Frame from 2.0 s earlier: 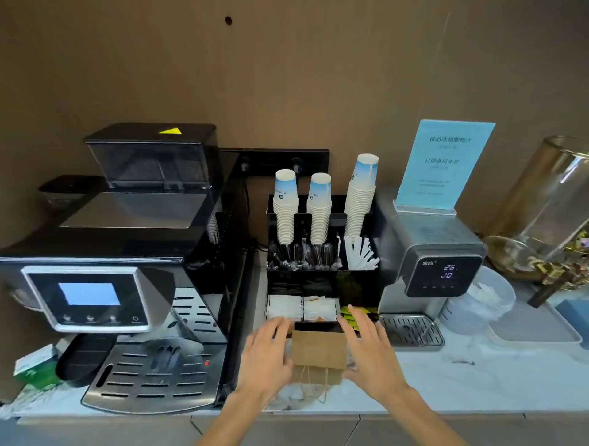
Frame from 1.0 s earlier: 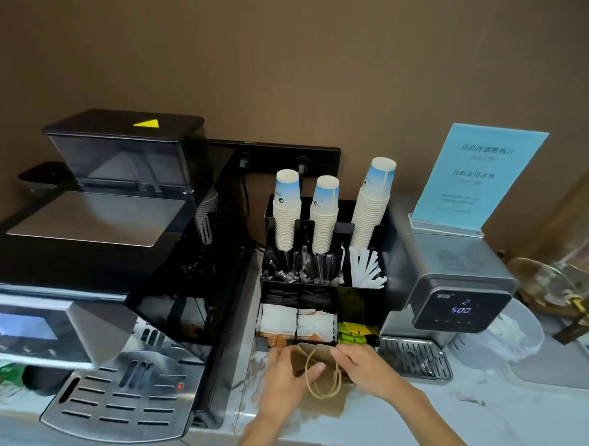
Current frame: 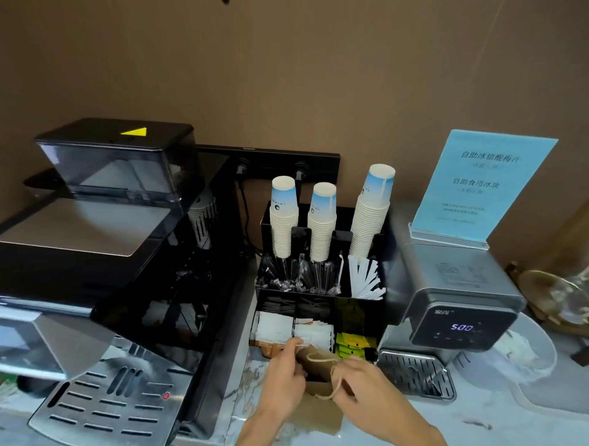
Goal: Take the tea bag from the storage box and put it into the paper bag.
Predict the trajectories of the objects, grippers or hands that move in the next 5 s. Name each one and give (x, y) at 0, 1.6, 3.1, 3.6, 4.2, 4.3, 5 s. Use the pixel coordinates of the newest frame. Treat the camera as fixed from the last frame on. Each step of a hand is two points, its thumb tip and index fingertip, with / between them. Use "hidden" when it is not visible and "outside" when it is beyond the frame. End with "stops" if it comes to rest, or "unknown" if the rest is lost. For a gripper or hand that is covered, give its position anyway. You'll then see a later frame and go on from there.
brown paper bag with twine handles: (318, 394) (334, 400) (335, 395) (336, 398) (328, 385) (326, 383) (321, 388)
left hand: (292, 371)/(303, 340) (291, 389)/(298, 336) (277, 401)/(294, 360) (276, 395)/(294, 360) (281, 381)/(293, 354) (282, 376)/(294, 345) (291, 335)/(293, 345)
right hand: (332, 382)/(336, 391) (332, 438)/(327, 406) (311, 389)/(313, 371) (299, 395)/(301, 381) (320, 371)/(313, 376) (326, 362)/(321, 365) (349, 344)/(348, 360)

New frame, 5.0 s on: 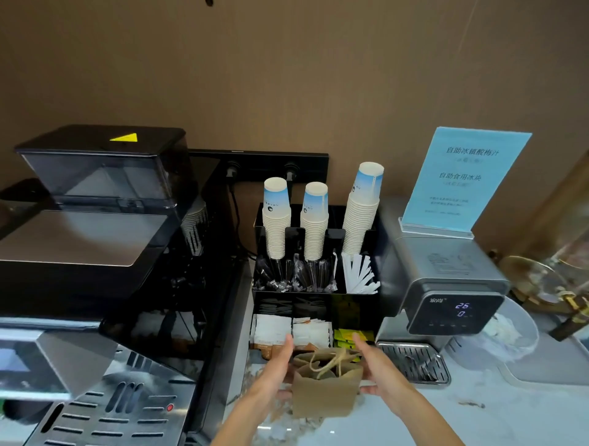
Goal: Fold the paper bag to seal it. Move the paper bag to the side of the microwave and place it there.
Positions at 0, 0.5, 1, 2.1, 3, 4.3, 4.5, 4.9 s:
brown paper bag with twine handles: (326, 384) (322, 394) (322, 400) (330, 328) (365, 173) outside outside outside
left hand: (293, 334)/(294, 344) (308, 386)/(310, 363) (314, 381)/(314, 378) (304, 306)/(290, 322) (310, 107)/(319, 110) outside outside outside
right hand: (350, 339)/(350, 354) (337, 392)/(334, 364) (318, 386)/(327, 385) (350, 314)/(364, 330) (420, 120)/(410, 118) outside unknown

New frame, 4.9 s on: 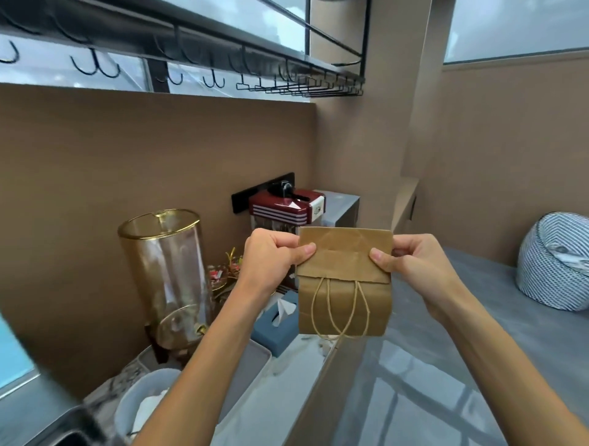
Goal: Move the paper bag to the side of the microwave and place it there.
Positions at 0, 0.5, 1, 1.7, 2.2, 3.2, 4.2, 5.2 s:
brown paper bag with twine handles: (345, 281) (363, 228) (383, 205) (408, 185) (381, 201) (366, 238) (365, 241) (369, 235)
left hand: (313, 247)/(318, 250) (342, 212)/(343, 213) (366, 196)/(368, 195) (391, 181)/(393, 182) (370, 200)/(364, 207) (359, 242)/(360, 242) (357, 242)/(355, 245) (362, 234)/(359, 232)
right hand: (369, 250)/(361, 249) (379, 212)/(374, 211) (394, 195)/(390, 193) (410, 179)/(410, 178) (383, 196)/(381, 195) (365, 235)/(366, 233) (364, 232)/(357, 237) (365, 224)/(355, 222)

